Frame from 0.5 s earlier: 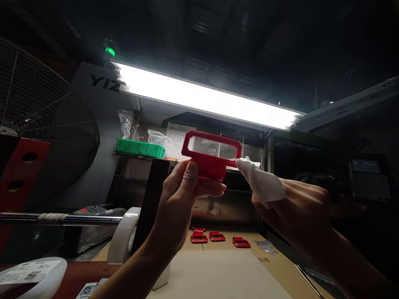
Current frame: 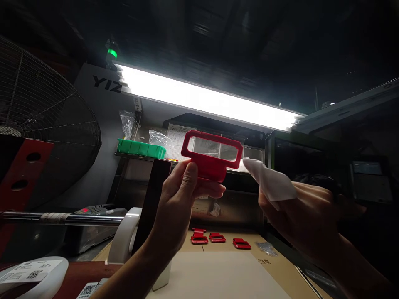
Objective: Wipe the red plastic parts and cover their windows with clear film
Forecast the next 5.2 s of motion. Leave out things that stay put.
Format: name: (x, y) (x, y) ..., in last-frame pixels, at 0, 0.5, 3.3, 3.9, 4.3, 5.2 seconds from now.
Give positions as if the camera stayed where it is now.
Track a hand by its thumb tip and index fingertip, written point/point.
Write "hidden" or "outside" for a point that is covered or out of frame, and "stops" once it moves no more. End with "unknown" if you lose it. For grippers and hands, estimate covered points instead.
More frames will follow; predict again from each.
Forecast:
red plastic part with window: (211, 154) (215, 159) outside outside outside outside
white wiping cloth: (271, 182) (268, 183) outside stops
left hand: (197, 160)/(212, 169) (201, 166)/(213, 172) outside (94, 285)/outside (113, 282)/outside (116, 288)/outside
right hand: (261, 191)/(257, 192) (258, 189)/(259, 198) (115, 265)/(117, 275) outside outside outside

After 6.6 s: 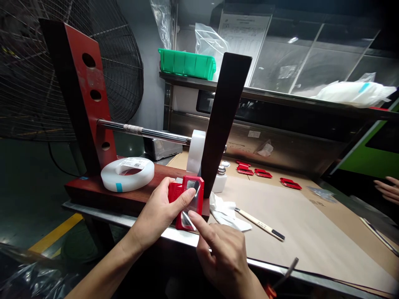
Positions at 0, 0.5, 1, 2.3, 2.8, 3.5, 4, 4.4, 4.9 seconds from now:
red plastic part with window: (189, 202) (189, 201) (188, 201) (187, 202) (184, 202) (183, 203) (175, 210) (185, 219) (192, 227)
craft knife with cream handle: (259, 223) (259, 223) (259, 223) (232, 185) (221, 183) (212, 182) (252, 201) (262, 219) (273, 227)
left hand: (196, 187)/(186, 190) (196, 187)/(185, 190) (196, 187)/(184, 190) (192, 179)/(178, 196) (188, 179)/(175, 197) (188, 179)/(178, 196) (177, 185)/(165, 204) (192, 194)/(177, 210) (204, 201)/(183, 217)
right hand: (206, 236)/(190, 214) (204, 233)/(183, 223) (243, 210)/(237, 203) (237, 192)/(235, 188) (222, 184)/(221, 182) (215, 182)/(215, 182) (251, 203)/(249, 200) (262, 218)/(263, 220) (273, 222)/(260, 208)

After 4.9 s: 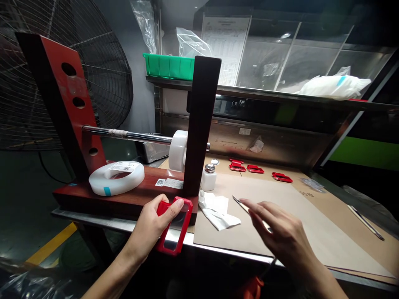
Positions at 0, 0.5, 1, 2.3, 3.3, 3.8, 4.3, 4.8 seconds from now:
red plastic part with window: (173, 224) (177, 241) (176, 247) (155, 223) (153, 194) (150, 202) (158, 201) (163, 200)
left hand: (185, 199)/(166, 216) (189, 209)/(171, 227) (184, 245)/(165, 247) (143, 206)/(145, 203) (140, 184)/(144, 180) (136, 190)/(142, 186) (147, 185)/(149, 189) (164, 186)/(155, 187)
right hand: (253, 215)/(241, 202) (215, 227)/(190, 219) (197, 233)/(196, 242) (165, 247)/(166, 243) (173, 177)/(178, 184) (171, 192)/(178, 194) (165, 214)/(171, 227) (165, 222)/(171, 236)

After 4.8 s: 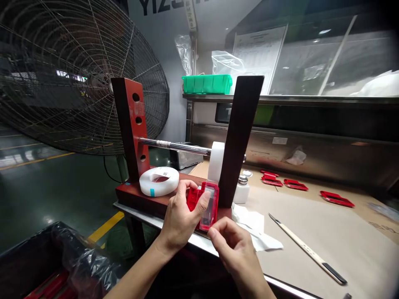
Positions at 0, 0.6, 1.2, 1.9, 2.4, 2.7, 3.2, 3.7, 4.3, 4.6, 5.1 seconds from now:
craft knife with cream handle: (307, 249) (307, 249) (307, 249) (307, 249) (307, 249) (307, 249) (307, 249) (307, 249) (300, 241) (314, 224) (244, 193)
left hand: (207, 192)/(197, 192) (210, 194)/(198, 190) (209, 194)/(196, 189) (208, 193)/(196, 190) (200, 188)/(196, 190) (199, 187)/(197, 190) (199, 188)/(197, 192) (195, 185)/(199, 189) (212, 185)/(197, 192) (210, 186)/(195, 193) (208, 187)/(193, 195)
right hand: (208, 227)/(212, 243) (211, 226)/(219, 245) (209, 226)/(218, 246) (214, 233)/(205, 228) (213, 239)/(199, 228) (227, 226)/(211, 191) (227, 222)/(209, 191) (291, 220)/(282, 209) (304, 240)/(313, 251) (309, 227)/(309, 227) (248, 196)/(245, 196)

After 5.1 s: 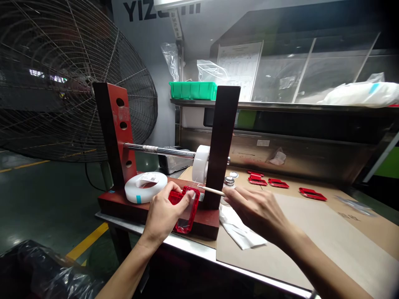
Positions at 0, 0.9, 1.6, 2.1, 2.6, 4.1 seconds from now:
red plastic part with window: (186, 208) (185, 209) (184, 216) (185, 226) (199, 248) outside
craft knife with cream handle: (224, 194) (216, 193) (272, 232) (271, 236) (271, 236) hidden
left hand: (193, 190)/(179, 200) (193, 192)/(180, 200) (173, 187)/(179, 201) (176, 191)/(181, 208) (192, 206)/(196, 227) outside
right hand: (229, 197)/(228, 197) (224, 195)/(222, 198) (271, 231)/(270, 234) (270, 231)/(258, 221) (230, 240)/(206, 226) outside

